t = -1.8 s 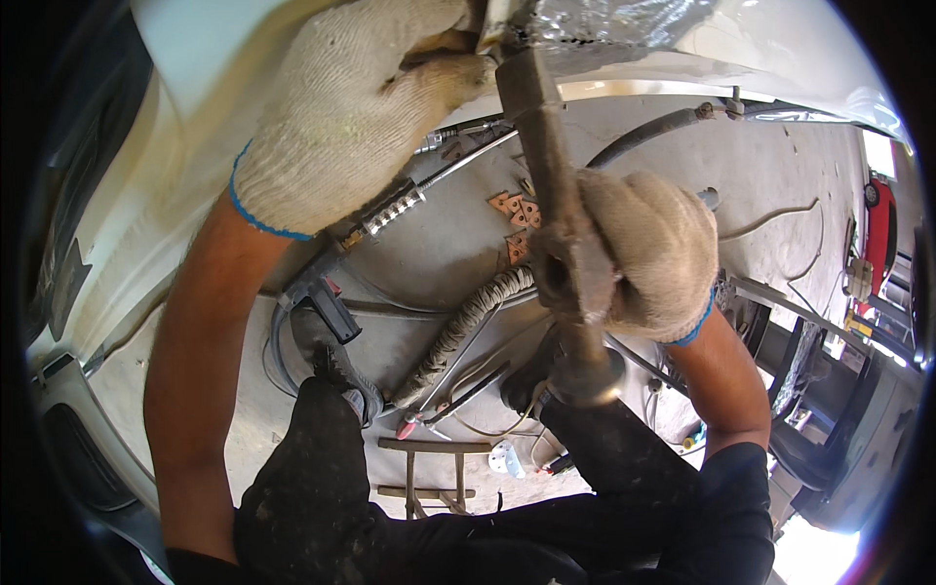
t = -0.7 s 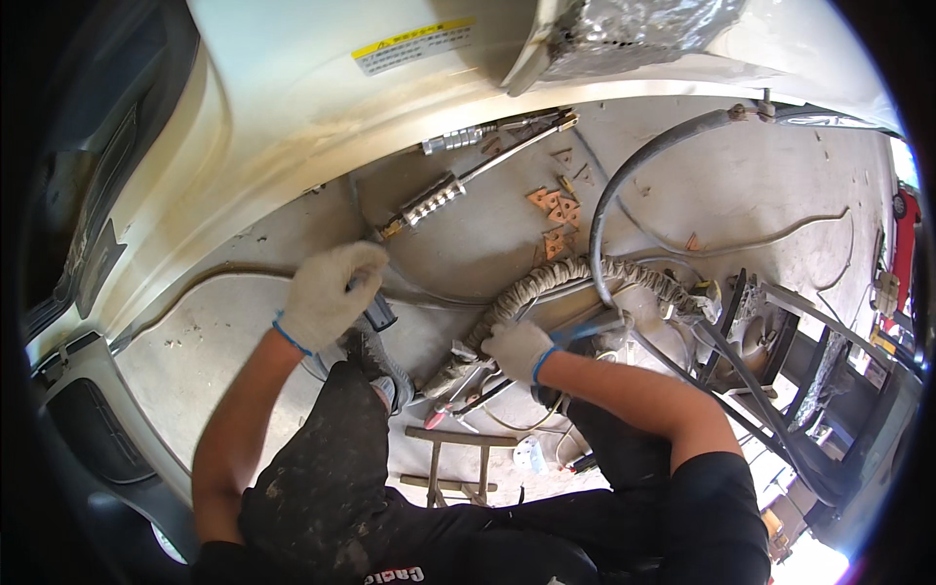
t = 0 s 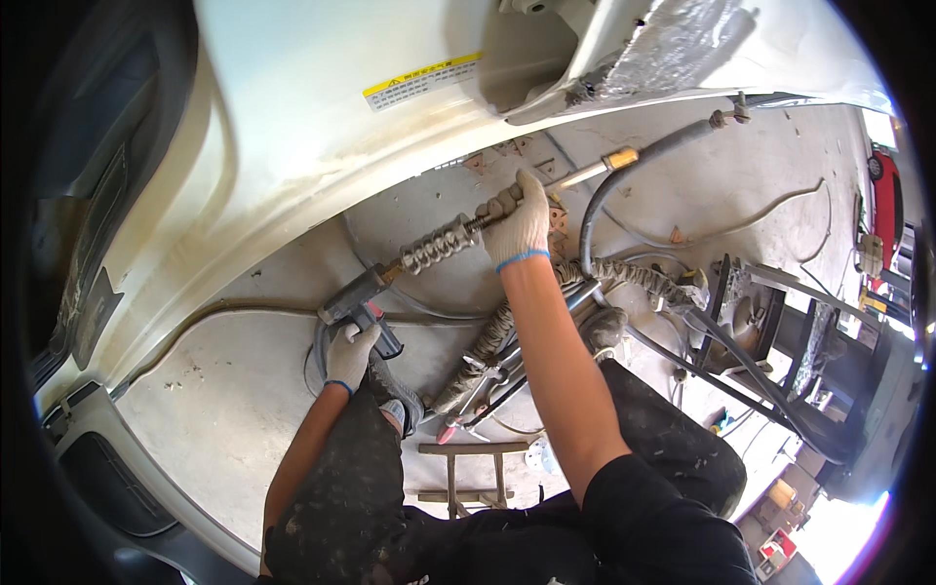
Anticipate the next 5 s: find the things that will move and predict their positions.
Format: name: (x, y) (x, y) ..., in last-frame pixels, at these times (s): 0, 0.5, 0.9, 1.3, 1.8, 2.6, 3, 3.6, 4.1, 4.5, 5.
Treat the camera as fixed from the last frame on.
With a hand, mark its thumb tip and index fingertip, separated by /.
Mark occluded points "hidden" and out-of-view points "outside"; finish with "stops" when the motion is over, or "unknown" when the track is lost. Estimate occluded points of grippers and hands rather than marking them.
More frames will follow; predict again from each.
slide-hammer dent puller with black pistol grip and brass tip: (439, 244) (435, 421) (357, 506) outside (668, 555) outside outside outside outside outside outside
left hand: (376, 324)/(371, 336) (352, 323)/(347, 312) (266, 374)/(260, 348) (150, 449)/(149, 392) (399, 541)/(423, 505) (434, 560)/(425, 542) (474, 559)/(462, 540) (507, 563)/(493, 545) (507, 565)/(494, 536) stops
right hand: (527, 170)/(524, 194) (630, 364)/(596, 401) (695, 562)/(681, 553) unknown

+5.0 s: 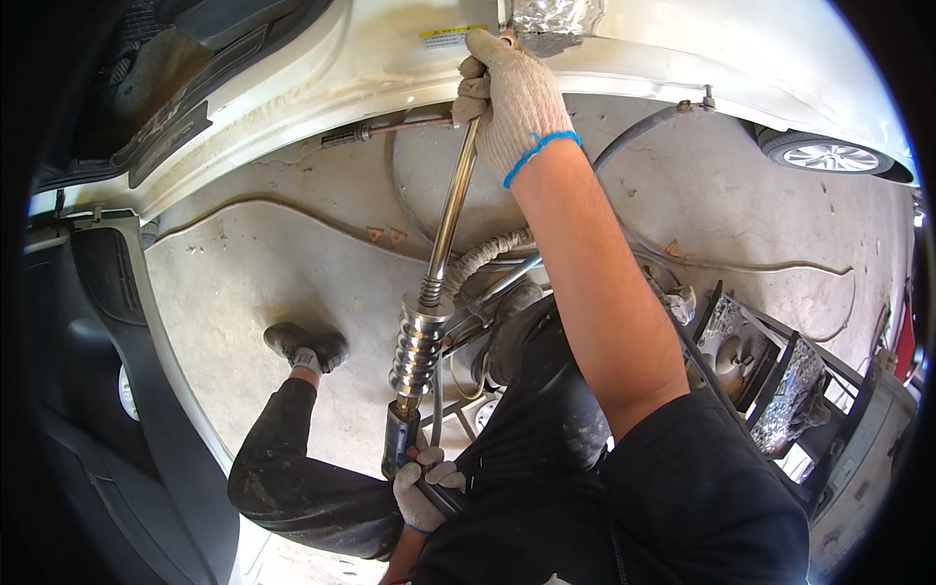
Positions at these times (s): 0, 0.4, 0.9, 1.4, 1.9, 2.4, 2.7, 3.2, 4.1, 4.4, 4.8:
right hand: (472, 34)/(481, 50) (474, 35)/(481, 48) (470, 35)/(483, 46) (471, 34)/(483, 47) (475, 36)/(478, 45) (474, 36)/(486, 45) (472, 34)/(485, 46) (471, 34)/(477, 44) (456, 86)/(458, 102) (446, 119)/(444, 130) (451, 110)/(450, 131)

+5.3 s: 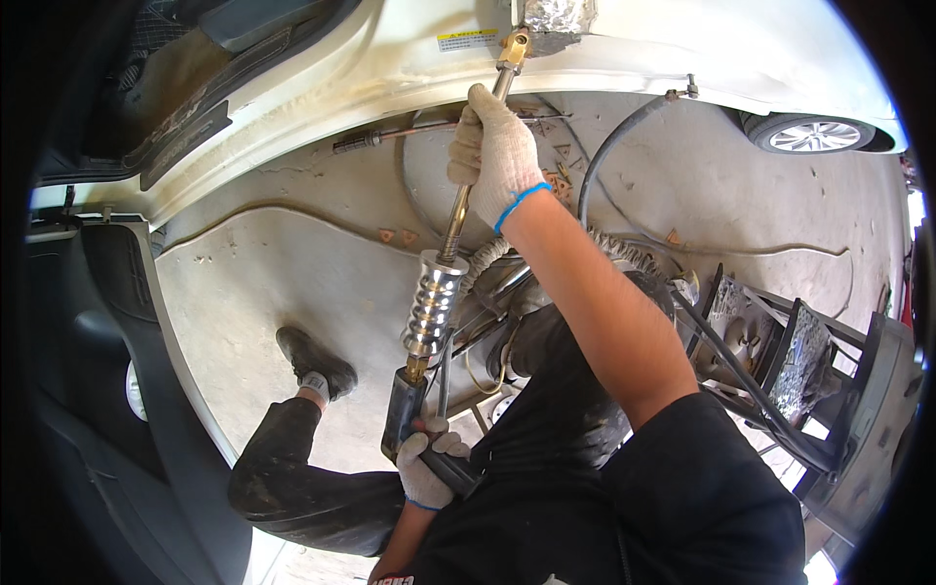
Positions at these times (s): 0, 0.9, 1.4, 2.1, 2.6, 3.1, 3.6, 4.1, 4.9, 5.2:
slide-hammer dent puller with black pistol grip and brass tip: (434, 303) (408, 375) (383, 362) (453, 296) (421, 325) (421, 313) (420, 315) (421, 314) (421, 313) (423, 305)
left hand: (423, 444)/(416, 421) (406, 484)/(400, 443) (393, 456)/(389, 429) (411, 407)/(412, 392) (403, 420)/(407, 406) (401, 414)/(408, 400) stops
right hand: (473, 88)/(476, 115) (438, 153)/(449, 202) (390, 148)/(404, 176) (531, 129)/(529, 144) (468, 149)/(475, 169) (462, 148)/(470, 165) (466, 149)/(470, 166) (464, 150)/(470, 168) (466, 154)/(468, 169) (461, 163)/(459, 174)

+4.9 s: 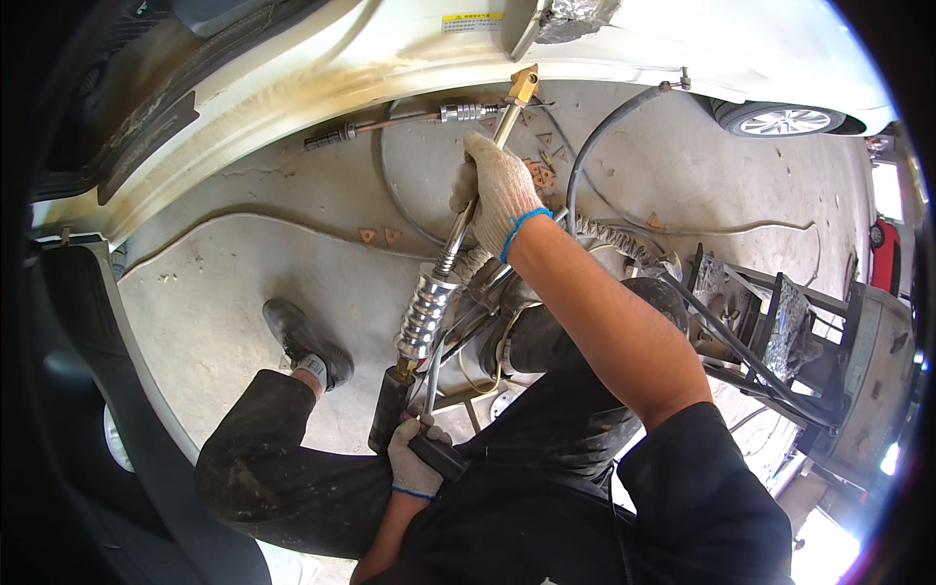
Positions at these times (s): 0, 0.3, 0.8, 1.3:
left hand: (410, 424)/(414, 410) (413, 420)/(414, 410) (409, 416)/(419, 421) (424, 398)/(434, 402)
right hand: (468, 140)/(471, 156) (455, 151)/(452, 163) (468, 222)/(469, 231) (471, 241)/(469, 244)

